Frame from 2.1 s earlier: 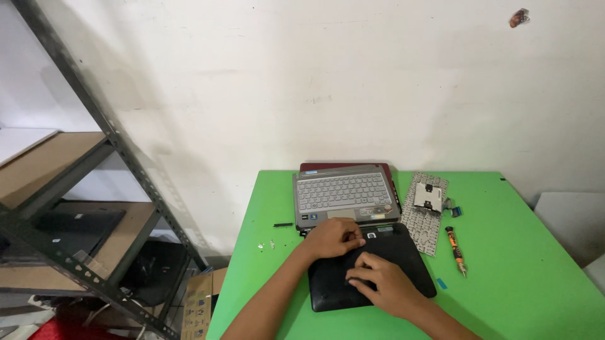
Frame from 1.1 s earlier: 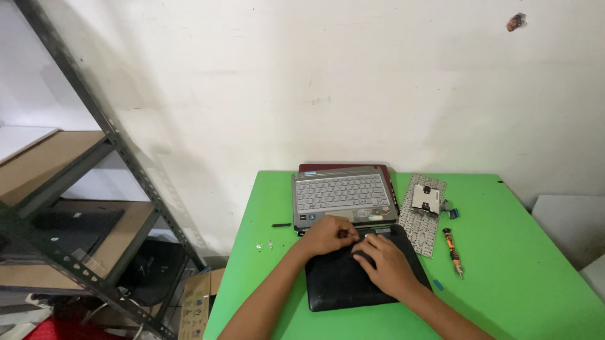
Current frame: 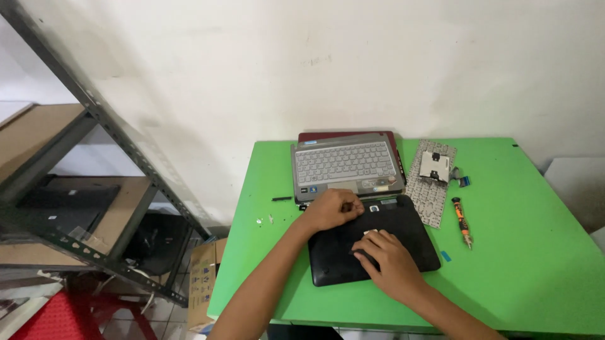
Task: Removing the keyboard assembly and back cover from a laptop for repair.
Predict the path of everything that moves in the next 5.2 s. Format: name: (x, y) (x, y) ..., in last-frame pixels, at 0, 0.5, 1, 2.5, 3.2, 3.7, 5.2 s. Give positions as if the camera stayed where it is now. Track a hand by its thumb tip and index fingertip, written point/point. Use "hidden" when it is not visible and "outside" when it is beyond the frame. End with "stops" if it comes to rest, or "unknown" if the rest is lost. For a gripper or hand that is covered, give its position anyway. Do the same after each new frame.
dark wiping cloth: (370, 258) (376, 225) (366, 243) (340, 239) (330, 230) (321, 229) (341, 264)
left hand: (361, 213)/(360, 213) (360, 214)/(359, 210) (360, 212)/(359, 209) (351, 185)/(354, 190) (329, 165)/(347, 178) (319, 162)/(340, 175) (346, 192)/(336, 201)
right hand: (356, 254)/(354, 250) (368, 222)/(365, 219) (355, 241)/(353, 239) (331, 239)/(331, 237) (320, 228)/(322, 225) (312, 224)/(314, 224) (329, 261)/(329, 258)

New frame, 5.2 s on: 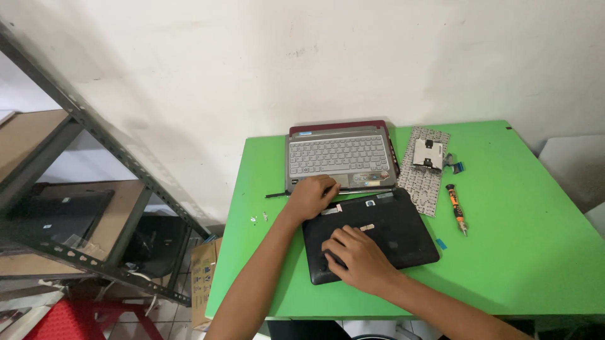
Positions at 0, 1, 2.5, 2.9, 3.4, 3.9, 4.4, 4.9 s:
dark wiping cloth: (337, 259) (381, 267) (401, 256) (398, 256) (411, 241) (419, 237) (389, 265) (415, 252)
left hand: (339, 186)/(330, 195) (338, 187)/(331, 194) (338, 187)/(329, 196) (338, 188)/(332, 196) (338, 188)/(332, 195) (337, 190)/(334, 193) (357, 203)/(347, 203) (374, 218)/(369, 206)
right hand: (325, 257)/(324, 254) (372, 262)/(369, 254) (392, 252)/(390, 243) (390, 252)/(389, 243) (402, 238)/(402, 230) (409, 236)/(410, 228) (382, 264)/(381, 252) (405, 252)/(404, 241)

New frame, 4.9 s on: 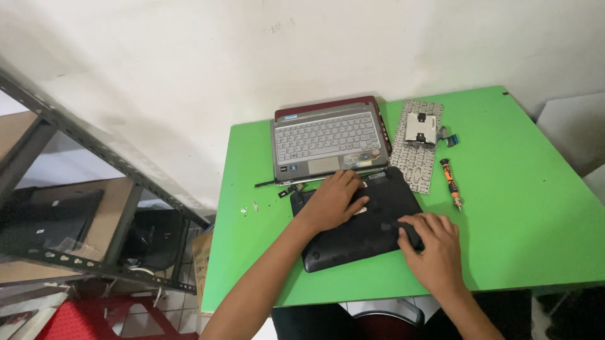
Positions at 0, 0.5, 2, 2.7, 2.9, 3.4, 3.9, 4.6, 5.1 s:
silver laptop keyboard assembly: (328, 142) (328, 142) (328, 141) (286, 98) (278, 104) (368, 164) (372, 202) (362, 215) (348, 217)
black laptop bottom cover: (359, 218) (353, 225) (356, 271) stops
dark wiping cloth: (411, 233) (415, 234) (426, 217) (426, 217) (426, 217) (426, 217) (433, 227) (478, 224) (414, 208)
left hand: (368, 200)/(362, 188) (363, 204)/(357, 196) (324, 181)/(321, 157) (260, 135)/(259, 129) (238, 136)/(238, 132) (310, 165)/(305, 158) (346, 218)/(342, 215) (357, 268)/(343, 246) (347, 180)/(343, 169)
right hand: (401, 233)/(400, 221) (398, 230)/(399, 220) (460, 205)/(451, 191) (455, 209)/(450, 193) (454, 211)/(449, 195) (454, 212)/(449, 196) (426, 222)/(428, 214) (476, 212)/(473, 200) (403, 208)/(404, 182)

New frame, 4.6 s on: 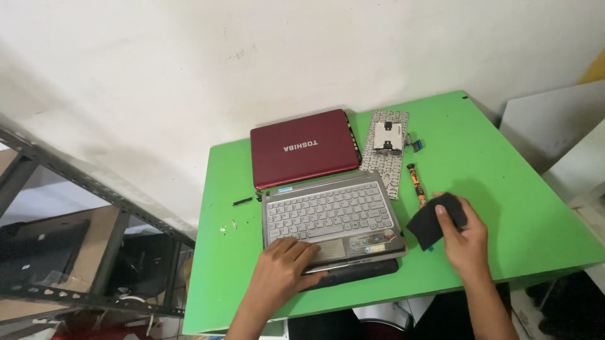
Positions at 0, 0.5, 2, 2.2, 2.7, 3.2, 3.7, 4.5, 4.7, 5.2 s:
dark wiping cloth: (436, 220) (379, 210) (361, 181) (363, 179) (364, 171) (360, 179) (363, 174) (336, 183) (343, 184) (346, 190)
left hand: (330, 272)/(316, 252) (321, 189)/(317, 179) (317, 186)/(313, 182) (317, 186)/(313, 183) (318, 186)/(314, 182) (318, 185)/(314, 181) (317, 186)/(313, 182) (318, 186)/(314, 182) (318, 186)/(314, 183) (308, 185)/(300, 188)
right hand: (439, 209)/(437, 198) (375, 211)/(373, 187) (360, 184)/(366, 176) (363, 180)/(369, 174) (364, 173)/(369, 167) (358, 177)/(360, 171) (364, 173)/(364, 168) (341, 182)/(339, 179) (344, 184)/(341, 179) (346, 185)/(342, 179)

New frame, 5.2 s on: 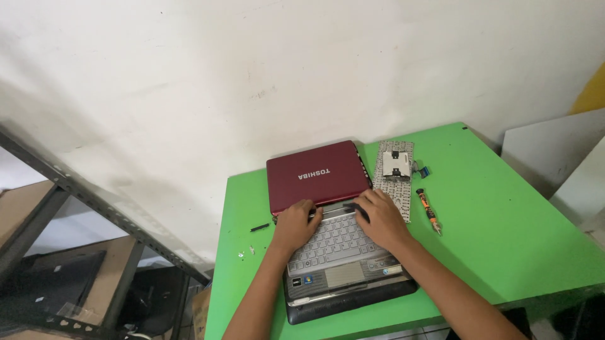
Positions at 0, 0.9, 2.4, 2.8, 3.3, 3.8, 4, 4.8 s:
dark wiping cloth: (360, 212) (350, 208) (352, 201) (325, 208) (332, 207) (327, 212) (334, 203) (324, 213)
left hand: (323, 209)/(314, 212) (320, 209)/(312, 213) (308, 207)/(301, 220) stops
right hand: (358, 209)/(355, 203) (349, 210)/(345, 205) (349, 204)/(350, 201) (328, 210)/(327, 206) (329, 209)/(333, 207) (323, 213)/(322, 210) (332, 205)/(331, 201) (323, 213)/(324, 210)

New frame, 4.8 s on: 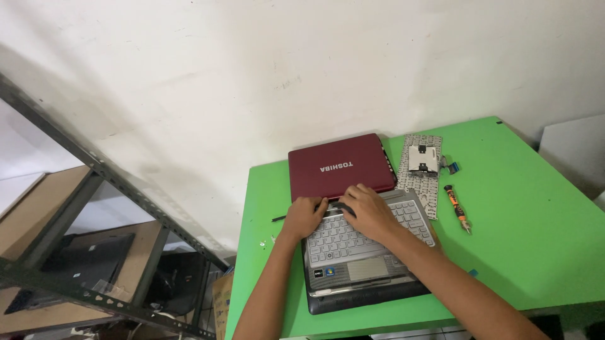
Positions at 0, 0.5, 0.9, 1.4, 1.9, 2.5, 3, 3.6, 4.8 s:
dark wiping cloth: (344, 208) (341, 204) (329, 223) (316, 211) (314, 211) (311, 230) (307, 234) (308, 225) (319, 217)
left hand: (328, 200)/(322, 213) (327, 200)/(322, 214) (324, 196)/(322, 210) (310, 190)/(320, 189) (312, 187)/(324, 188) (310, 189)/(322, 192) (311, 187)/(323, 194) (305, 181)/(326, 194) (308, 182)/(327, 204)
right hand: (344, 208)/(344, 205) (342, 206)/(342, 202) (331, 224)/(330, 221) (319, 213)/(318, 207) (318, 213)/(317, 208) (313, 230)/(312, 226) (311, 234)/(308, 231) (311, 229)/(310, 224) (322, 218)/(320, 216)

